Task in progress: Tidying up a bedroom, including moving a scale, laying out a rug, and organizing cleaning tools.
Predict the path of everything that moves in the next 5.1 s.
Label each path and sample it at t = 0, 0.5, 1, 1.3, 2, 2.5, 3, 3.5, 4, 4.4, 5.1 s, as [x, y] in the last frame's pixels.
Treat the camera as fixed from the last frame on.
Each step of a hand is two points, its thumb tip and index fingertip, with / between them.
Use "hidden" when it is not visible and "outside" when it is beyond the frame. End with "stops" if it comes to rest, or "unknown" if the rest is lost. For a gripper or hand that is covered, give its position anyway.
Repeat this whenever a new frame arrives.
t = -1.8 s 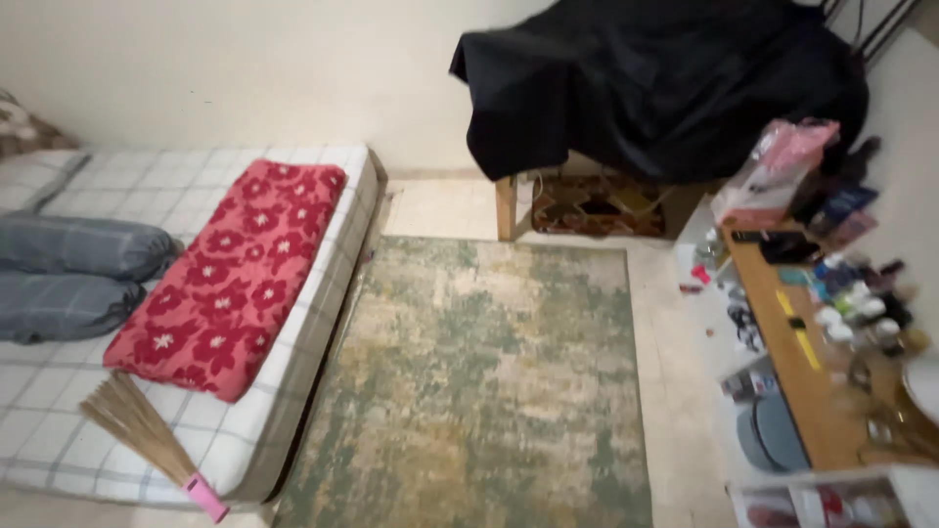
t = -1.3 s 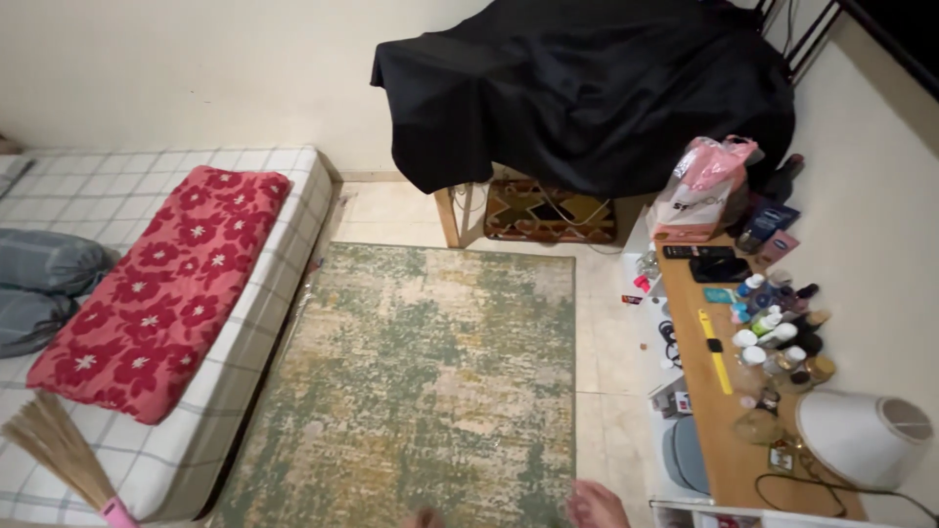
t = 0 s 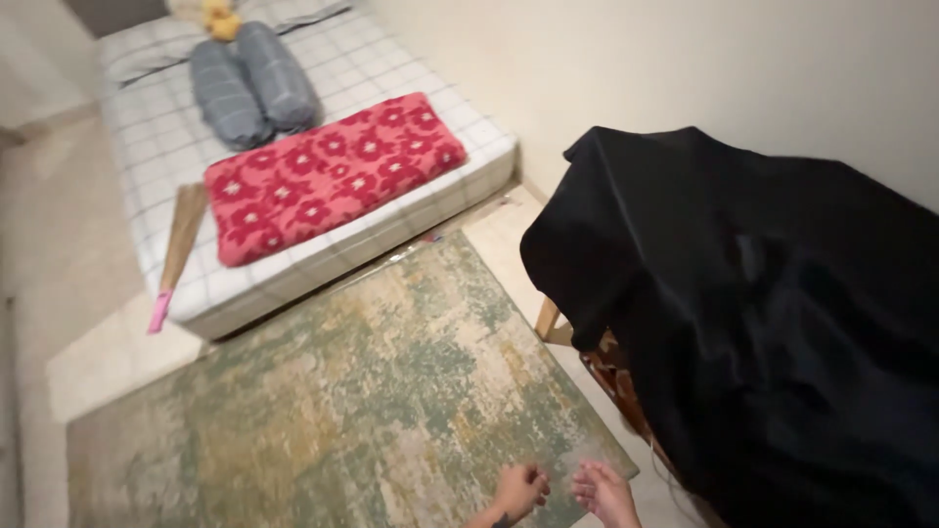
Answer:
left hand: [546, 474]/[548, 479] [570, 506]/[572, 508] [545, 521]/[548, 523] [547, 521]/[551, 523] [514, 488]/[514, 489] [490, 473]/[483, 469] [499, 469]/[483, 456] [500, 474]/[482, 456] [500, 475]/[482, 455] [499, 473]/[482, 453] [510, 455]/[510, 455]
right hand: [588, 463]/[580, 459] [598, 465]/[587, 463] [602, 484]/[590, 482] [597, 482]/[588, 480] [560, 461]/[561, 472] [540, 438]/[543, 427] [529, 416]/[529, 416] [549, 394]/[552, 395] [547, 382]/[547, 383] [526, 459]/[523, 455] [528, 466]/[524, 470]

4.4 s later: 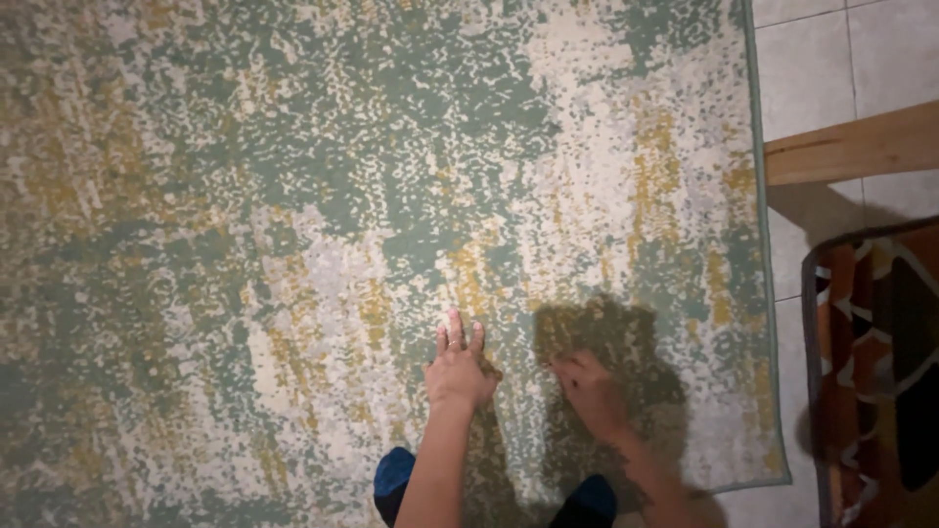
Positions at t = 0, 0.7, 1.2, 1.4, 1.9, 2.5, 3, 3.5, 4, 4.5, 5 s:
left hand: [500, 377]/[479, 324] [557, 423]/[555, 414] outside outside unknown
right hand: [560, 369]/[556, 360] [561, 389]/[549, 392] unknown

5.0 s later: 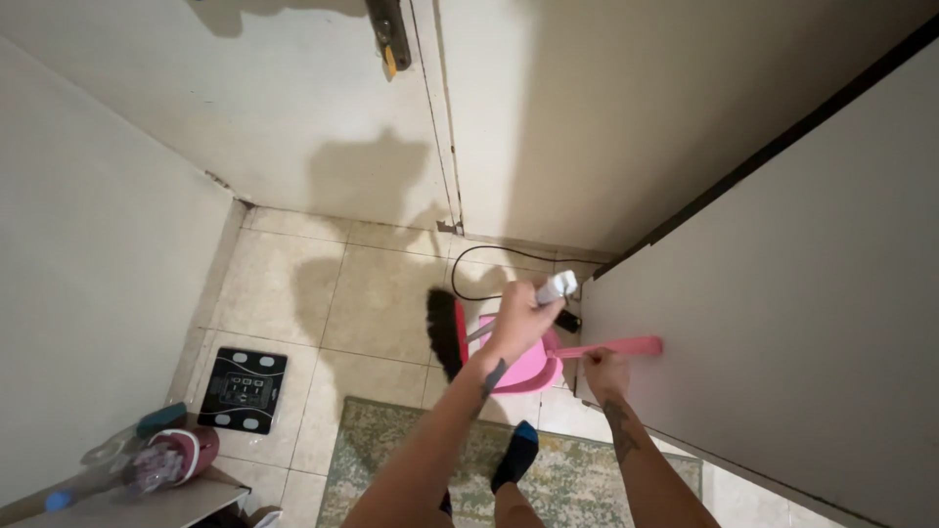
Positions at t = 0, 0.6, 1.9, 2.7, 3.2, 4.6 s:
black-bristled broom with grey handle: [484, 327] [548, 344] [537, 379] hidden hidden hidden
left hand: [560, 296]/[562, 293] [695, 381]/[675, 357] [586, 477]/[607, 456] outside outside outside
right hand: [585, 353]/[588, 352] [647, 350]/[624, 328] [625, 486]/[636, 478] outside outside outside

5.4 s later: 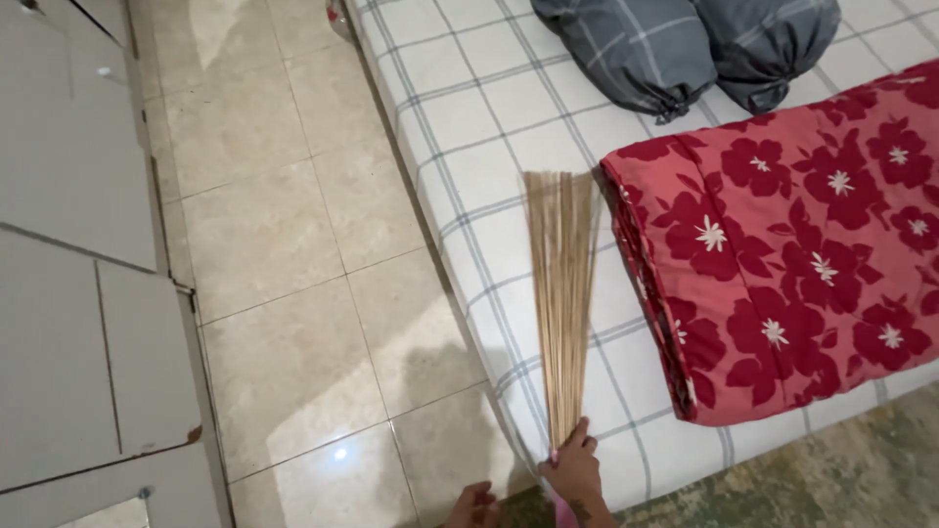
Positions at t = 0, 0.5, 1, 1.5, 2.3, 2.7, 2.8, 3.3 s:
stick hand broom with pink handle: [562, 337] [611, 284] [770, 112] outside outside outside outside outside

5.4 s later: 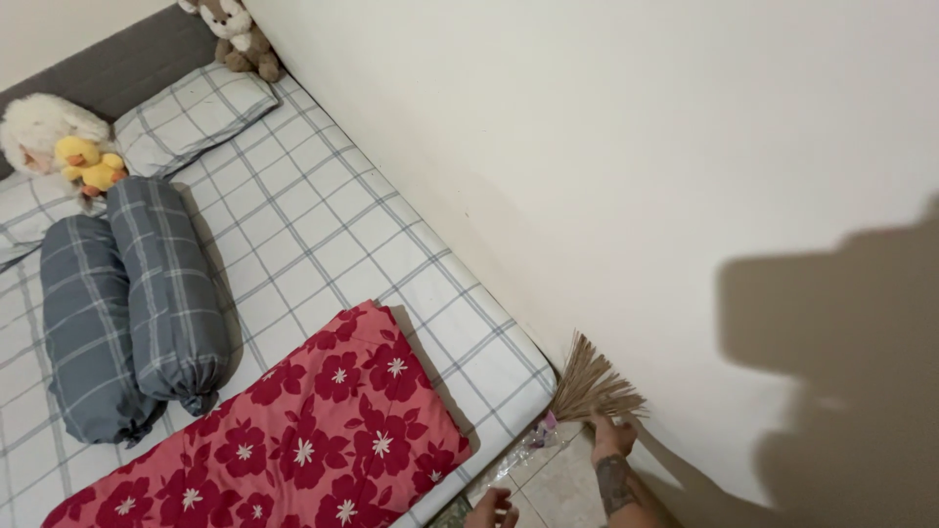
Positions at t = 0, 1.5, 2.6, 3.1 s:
left hand: [517, 500]/[510, 488] outside unknown
right hand: [592, 406]/[611, 413] outside unknown

